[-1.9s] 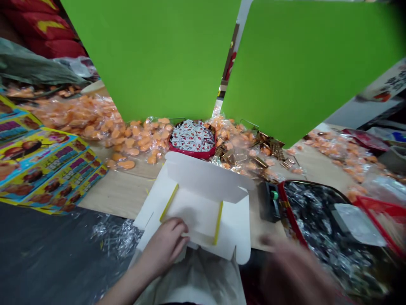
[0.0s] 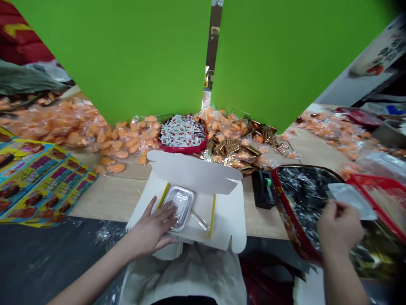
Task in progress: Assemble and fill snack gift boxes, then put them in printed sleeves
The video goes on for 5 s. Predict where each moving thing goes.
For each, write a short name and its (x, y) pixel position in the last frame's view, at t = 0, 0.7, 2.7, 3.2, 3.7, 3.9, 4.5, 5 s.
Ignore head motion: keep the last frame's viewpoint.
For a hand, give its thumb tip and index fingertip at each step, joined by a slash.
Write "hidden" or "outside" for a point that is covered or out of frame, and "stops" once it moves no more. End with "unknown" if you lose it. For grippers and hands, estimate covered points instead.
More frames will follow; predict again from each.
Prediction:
wrapped round black piece: hidden (173, 213) (205, 217) stops
gold foil packet: hidden hidden (240, 238) outside outside outside hidden hidden
orange snack in clear wrapper: hidden hidden hidden hidden (260, 225) (211, 290) (173, 262) (161, 238)
orange snack in clear wrapper: hidden hidden hidden hidden (291, 219) (283, 249) (292, 170) hidden
left hand: (175, 238)/(181, 221) (181, 218)/(179, 210) unknown
right hand: (320, 202)/(319, 200) (301, 190)/(300, 185) (249, 187)/(241, 190) (255, 153)/(252, 151) (290, 202)/(286, 211) (275, 221)/(275, 235) (308, 163)/(294, 164) (230, 158)/(233, 158)

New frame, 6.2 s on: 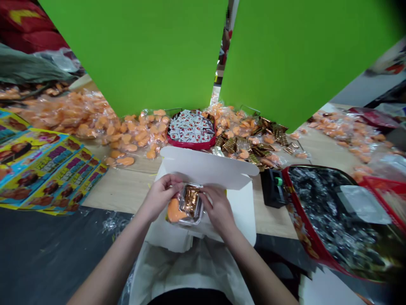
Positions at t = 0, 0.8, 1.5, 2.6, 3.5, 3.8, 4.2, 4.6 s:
orange snack in clear wrapper: (175, 211) (202, 204) stops
orange snack in clear wrapper: hidden hidden hidden hidden (159, 202) (219, 201) (218, 199) (208, 205)
orange snack in clear wrapper: hidden hidden hidden hidden (146, 210) (138, 177) (135, 154) hidden
left hand: (188, 184)/(184, 183) (164, 151)/(165, 153) (190, 140)/(188, 141) (146, 154)/(139, 146) (153, 213)/(145, 184) (140, 180)/(143, 176) (135, 157)/(138, 160) (185, 213)/(192, 199)
right hand: (199, 195)/(197, 191) (264, 173)/(262, 171) (212, 121)/(211, 123) (246, 155)/(245, 164) (152, 205)/(156, 196) (223, 200)/(220, 195) (223, 215)/(214, 203) (238, 221)/(229, 204)

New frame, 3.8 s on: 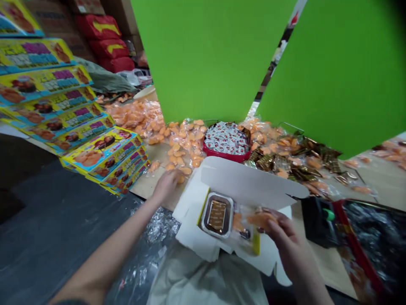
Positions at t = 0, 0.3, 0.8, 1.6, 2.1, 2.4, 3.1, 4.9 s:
yellow and blue printed snack box: (232, 216) (232, 216) (232, 216) (232, 244) (238, 207) (238, 204) (238, 205) (241, 204)
orange snack in clear wrapper: (259, 219) (257, 217) (243, 220) hidden hidden hidden hidden hidden
orange snack in clear wrapper: (180, 177) (181, 156) hidden hidden hidden hidden hidden hidden
left hand: (181, 180)/(183, 177) (181, 160)/(182, 162) (218, 222)/(226, 210) (198, 245)/(207, 231) (225, 202)/(221, 186) (223, 200)/(220, 187) (214, 175)/(217, 176) (231, 208)/(242, 202)
right hand: (266, 219)/(259, 213) (262, 235)/(253, 220) (277, 248)/(266, 226) (258, 273)/(261, 248) (273, 224)/(267, 208) (282, 192)/(277, 199) (268, 219)/(269, 205) (332, 242)/(325, 247)

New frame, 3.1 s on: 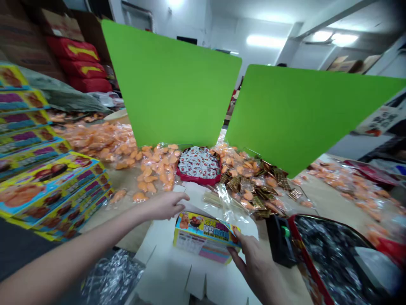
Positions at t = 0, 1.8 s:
left hand: (182, 205)/(187, 204) (200, 240)/(211, 231)
right hand: (233, 248)/(233, 232) (291, 261)/(288, 269)

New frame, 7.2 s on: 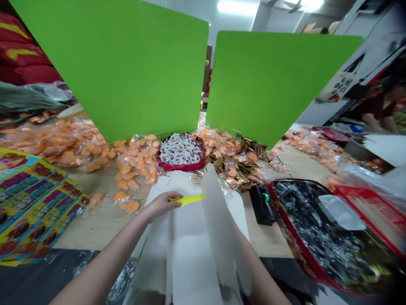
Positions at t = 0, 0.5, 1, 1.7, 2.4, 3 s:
snack box with white interior and yellow edges: (197, 237) (202, 237) (201, 229) (193, 245) (194, 227) (191, 222)
left hand: (181, 202)/(182, 197) (187, 203)/(184, 198) (185, 195)/(185, 192) (172, 268)/(182, 260) (174, 266)/(177, 261) (174, 260)/(185, 262)

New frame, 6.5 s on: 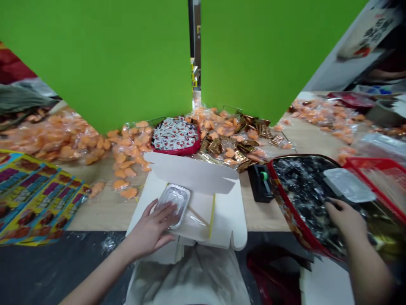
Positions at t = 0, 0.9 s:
right hand: (322, 196)/(321, 202) (245, 177)/(240, 171)

